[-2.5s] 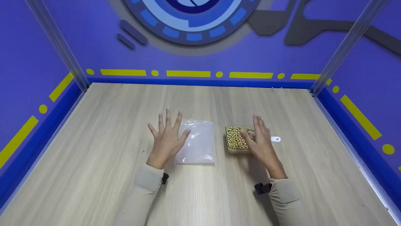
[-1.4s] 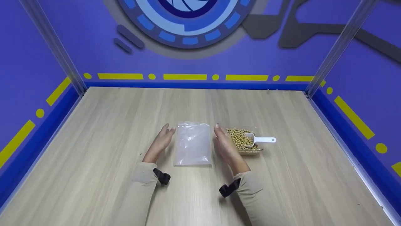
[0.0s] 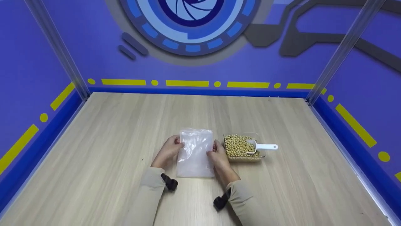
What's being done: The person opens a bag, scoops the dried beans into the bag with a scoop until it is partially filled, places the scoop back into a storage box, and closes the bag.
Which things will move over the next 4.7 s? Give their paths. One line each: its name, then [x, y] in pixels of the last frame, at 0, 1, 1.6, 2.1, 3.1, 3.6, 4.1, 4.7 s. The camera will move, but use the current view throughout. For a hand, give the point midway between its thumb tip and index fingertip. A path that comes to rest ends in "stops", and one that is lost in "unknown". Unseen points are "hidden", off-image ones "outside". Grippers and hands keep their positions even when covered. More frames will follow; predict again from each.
clear plastic zip bag: [195, 153] [195, 148] [198, 147] [199, 148] [203, 153] [203, 153] [203, 159] [202, 159]
left hand: [186, 145] [186, 137] [190, 136] [193, 135] [200, 138] [201, 131] [213, 143] [217, 147]
right hand: [215, 149] [212, 146] [214, 146] [225, 136] [223, 145] [225, 146] [224, 146] [220, 149]

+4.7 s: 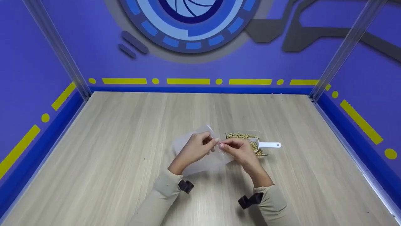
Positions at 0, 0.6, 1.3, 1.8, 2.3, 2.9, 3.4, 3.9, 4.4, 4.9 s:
clear plastic zip bag: [204, 158] [198, 146] [198, 143] [198, 143] [198, 143] [199, 145] [202, 155] [202, 158] [204, 157] [208, 150]
left hand: [219, 146] [219, 147] [218, 148] [218, 148] [217, 148] [217, 149] [215, 151] [213, 153] [211, 156] [210, 157]
right hand: [222, 148] [221, 147] [221, 147] [220, 146] [220, 147] [222, 147] [225, 145] [228, 143] [231, 141] [235, 140]

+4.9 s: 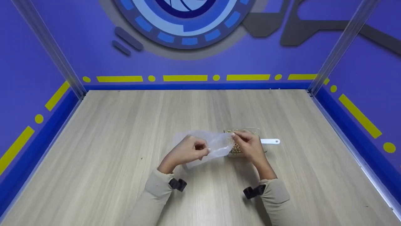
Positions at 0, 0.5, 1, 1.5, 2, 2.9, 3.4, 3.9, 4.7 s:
clear plastic zip bag: [207, 148] [205, 149] [206, 150] [205, 153] [205, 156] [204, 158] [203, 160] [204, 157] [203, 157]
left hand: [208, 155] [207, 148] [206, 136] [212, 137] [217, 142] [216, 143] [214, 144] [213, 144] [210, 143]
right hand: [234, 137] [231, 139] [228, 141] [225, 142] [225, 141] [224, 142] [224, 142] [225, 140] [233, 135]

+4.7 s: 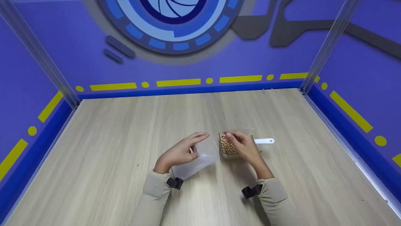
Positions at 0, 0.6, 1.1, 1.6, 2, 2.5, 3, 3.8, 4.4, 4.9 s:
white plastic scoop: [257, 141] [257, 141] [249, 142] [248, 142] [248, 142] [246, 142] [245, 141] stops
right hand: [228, 137] [250, 134] [255, 144] [255, 145] [256, 148] [252, 145] [252, 143] stops

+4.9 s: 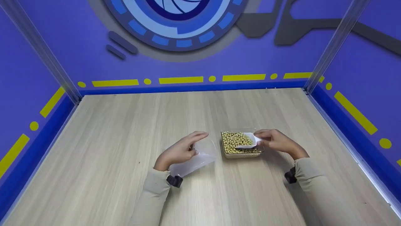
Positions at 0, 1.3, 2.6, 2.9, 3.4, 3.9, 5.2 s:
white plastic scoop: [246, 141] [246, 139] [227, 140] [223, 141] stops
right hand: [257, 142] [259, 141] [239, 141] [236, 142] stops

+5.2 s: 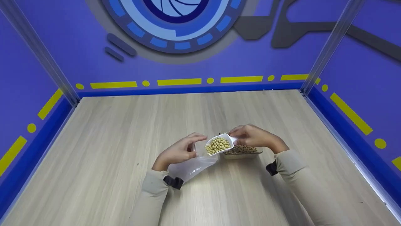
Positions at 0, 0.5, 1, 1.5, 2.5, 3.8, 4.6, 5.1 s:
white plastic scoop: [220, 144] [220, 144] [220, 144] [220, 144] [220, 145] [220, 145] [220, 144] [233, 137]
right hand: [234, 143] [234, 143] [234, 143] [234, 143] [233, 144] [233, 144] [234, 143] [246, 140]

